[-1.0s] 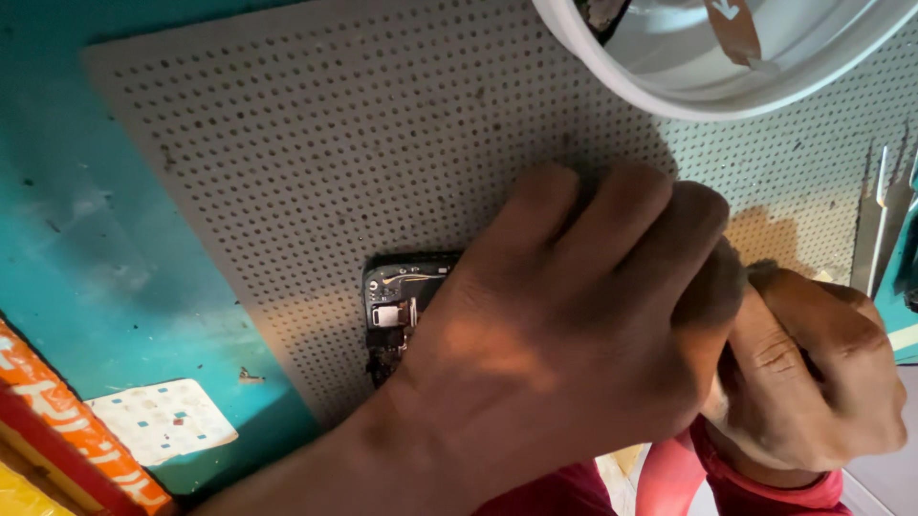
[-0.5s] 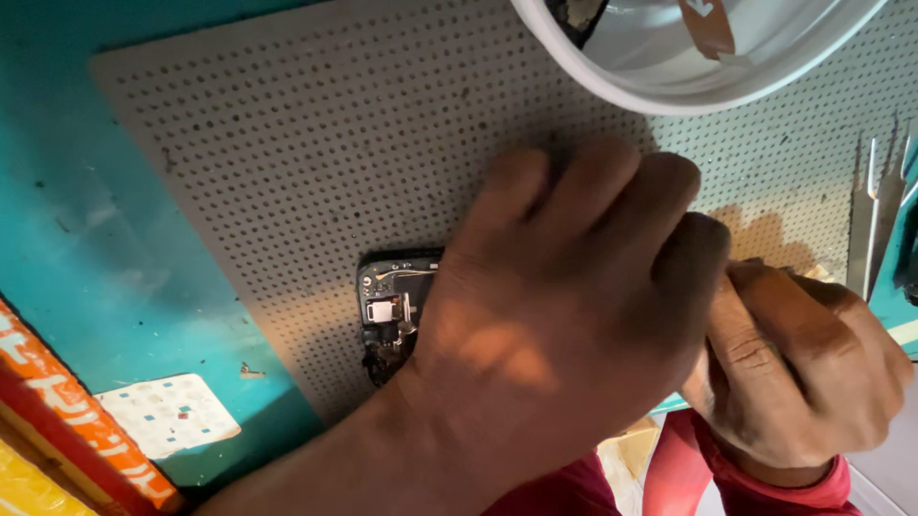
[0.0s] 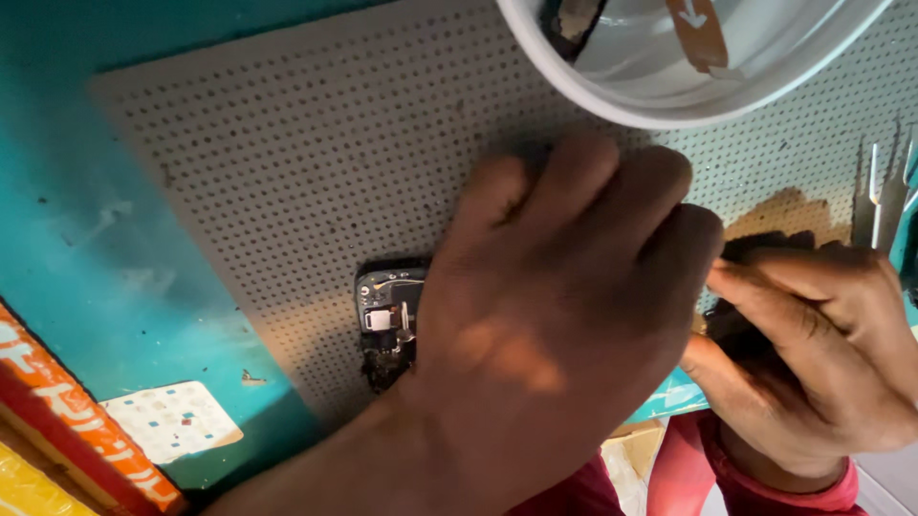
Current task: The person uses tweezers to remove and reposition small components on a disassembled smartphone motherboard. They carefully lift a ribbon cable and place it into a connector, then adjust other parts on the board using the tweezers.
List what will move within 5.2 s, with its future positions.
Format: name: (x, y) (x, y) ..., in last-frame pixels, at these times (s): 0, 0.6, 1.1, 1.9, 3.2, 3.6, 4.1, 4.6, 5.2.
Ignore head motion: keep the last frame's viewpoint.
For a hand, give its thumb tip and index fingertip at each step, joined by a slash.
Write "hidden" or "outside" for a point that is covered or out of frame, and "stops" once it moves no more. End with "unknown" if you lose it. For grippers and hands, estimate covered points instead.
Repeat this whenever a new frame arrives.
metal tweezers: (875, 222) (875, 222) (875, 222) (875, 222) hidden (791, 237) (860, 187) outside outside
left hand: (665, 284)/(643, 280) (675, 274)/(651, 282) (663, 284)/(654, 274) (686, 269)/(668, 286) (767, 292)/(761, 320) (761, 286)/(753, 323) (775, 278)/(759, 303) (770, 274)/(782, 303) (770, 270)/(789, 300)
right hand: (646, 331)/(730, 260) (646, 339)/(726, 267) (652, 332)/(738, 262) (727, 283)/(733, 264) (801, 238)/(784, 239) (747, 225)/(740, 230) (774, 228)/(757, 232) (797, 217)/(771, 228) (784, 222)/(770, 225)

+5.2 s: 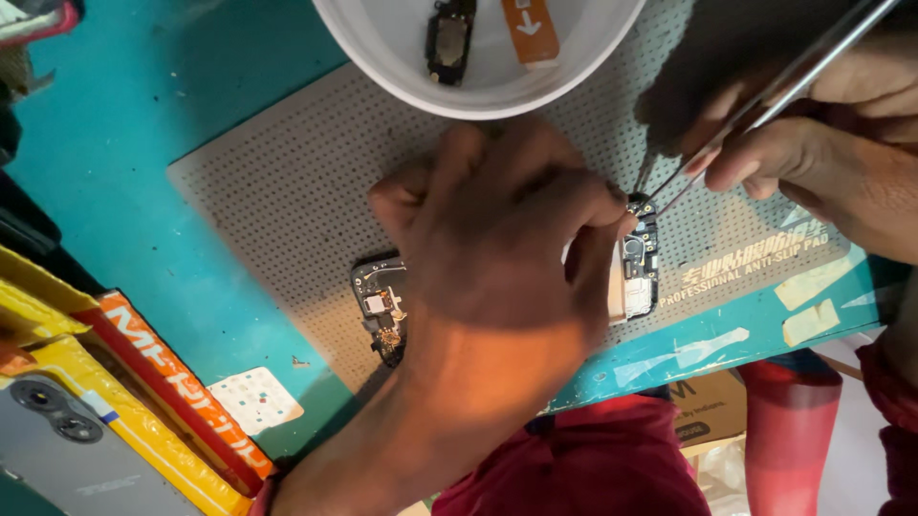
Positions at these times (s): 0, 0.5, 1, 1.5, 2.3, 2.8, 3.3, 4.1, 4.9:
metal tweezers: (767, 103) (773, 101) (784, 109) (799, 129) (815, 128) (853, 87) (819, 79) stops
left hand: (612, 215)/(608, 238) (619, 215)/(611, 240) (618, 219)/(609, 240) (618, 216)/(615, 239) (619, 225)/(611, 241) (608, 236)/(591, 259) (628, 234)/(610, 263) (618, 224)/(591, 254) (601, 223)/(588, 250)
right hand: (720, 162)/(714, 167) (734, 163)/(723, 163) (742, 163)/(730, 170) (736, 170)/(730, 184) (736, 174)/(727, 185) (751, 119)/(751, 151) (709, 229)/(694, 208) (676, 219)/(670, 187) (672, 219)/(655, 190)

